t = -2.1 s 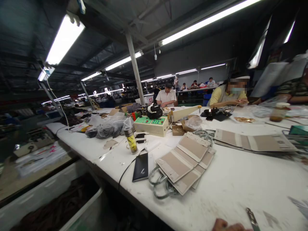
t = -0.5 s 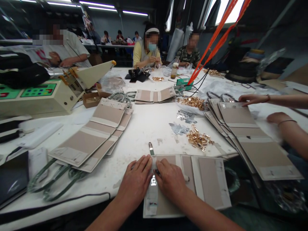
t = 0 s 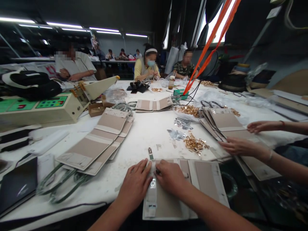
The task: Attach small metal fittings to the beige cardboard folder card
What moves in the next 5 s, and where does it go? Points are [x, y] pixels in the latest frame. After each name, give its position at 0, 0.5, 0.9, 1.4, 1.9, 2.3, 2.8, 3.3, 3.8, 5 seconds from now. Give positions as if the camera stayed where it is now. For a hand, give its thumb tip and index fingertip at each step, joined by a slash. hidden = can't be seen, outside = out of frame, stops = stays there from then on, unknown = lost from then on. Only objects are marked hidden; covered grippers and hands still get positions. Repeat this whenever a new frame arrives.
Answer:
beige folder card with green handles: [187, 191] [187, 191] [187, 191] [187, 191] [187, 191] [187, 191] [183, 192] [181, 182] [188, 189] [187, 190]
small hand pressing tool: [158, 172] [170, 148] [177, 136] [168, 142] [158, 160] [158, 160] [160, 160] [164, 161] [168, 161] [155, 159]
small silver metal plate: hidden hidden hidden [160, 147] [152, 167] [152, 165] [152, 164] [152, 160] [154, 167] [153, 168]
left hand: [150, 176]/[152, 163] [148, 178]/[150, 164] [147, 179]/[150, 164] [150, 179]/[151, 164] [151, 180]/[151, 164] [150, 179]/[151, 164] [149, 164]/[148, 161] [156, 161]/[146, 165] [151, 167]/[147, 169] [150, 168]/[146, 172]
right hand: [158, 172]/[157, 170] [175, 131]/[175, 131] [176, 131]/[176, 130] [165, 147]/[165, 149] [156, 167]/[154, 168] [156, 166]/[154, 167] [155, 165]/[155, 163] [155, 163]/[154, 159] [168, 142]/[173, 153] [148, 151]/[154, 163]

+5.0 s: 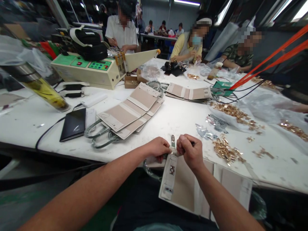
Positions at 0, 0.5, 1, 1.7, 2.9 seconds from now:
beige folder card with green handles: [205, 189] [205, 191] [205, 188] [207, 190] [210, 183]
small hand pressing tool: [185, 146] [173, 142] [179, 150] [193, 143] [231, 175]
left hand: [171, 152]/[167, 154] [171, 152]/[169, 154] [170, 152]/[167, 154] [172, 153]/[168, 153] [164, 129]/[162, 131]
right hand: [180, 136]/[182, 150] [163, 135]/[171, 149] [182, 140]/[184, 155] [181, 139]/[183, 150] [221, 190]/[208, 174]

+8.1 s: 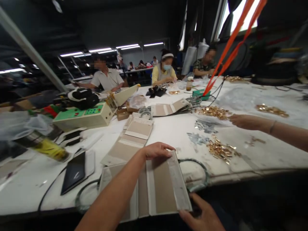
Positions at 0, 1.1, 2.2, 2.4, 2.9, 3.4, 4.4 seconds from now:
beige folder card with green handles: [143, 187] [146, 197] stops
left hand: [174, 157]/[177, 153] [182, 168]/[182, 156] [178, 184]/[178, 168] [178, 184]/[178, 169] [178, 184]/[179, 170] [177, 187]/[178, 169] [180, 188]/[178, 171]
right hand: [181, 208]/[180, 199] [198, 220]/[194, 220] [187, 174]/[182, 171] [186, 174]/[182, 172] [186, 177]/[185, 178] [192, 139]/[192, 138] [194, 135]/[194, 136]

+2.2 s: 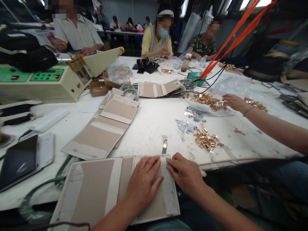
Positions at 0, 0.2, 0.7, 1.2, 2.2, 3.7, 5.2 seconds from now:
small silver metal plate: hidden hidden hidden [178, 124] [179, 125] [161, 163] [163, 164]
right hand: [170, 166]/[166, 162] [169, 166]/[165, 163] [169, 168]/[167, 169] [180, 128]/[180, 127] [183, 124]/[182, 124] [165, 163]/[160, 165] [180, 136]/[184, 151]

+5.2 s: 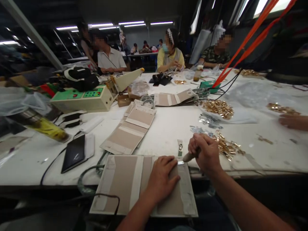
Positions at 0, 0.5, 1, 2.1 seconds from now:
small hand pressing tool: [190, 155] [185, 159] [180, 162] hidden

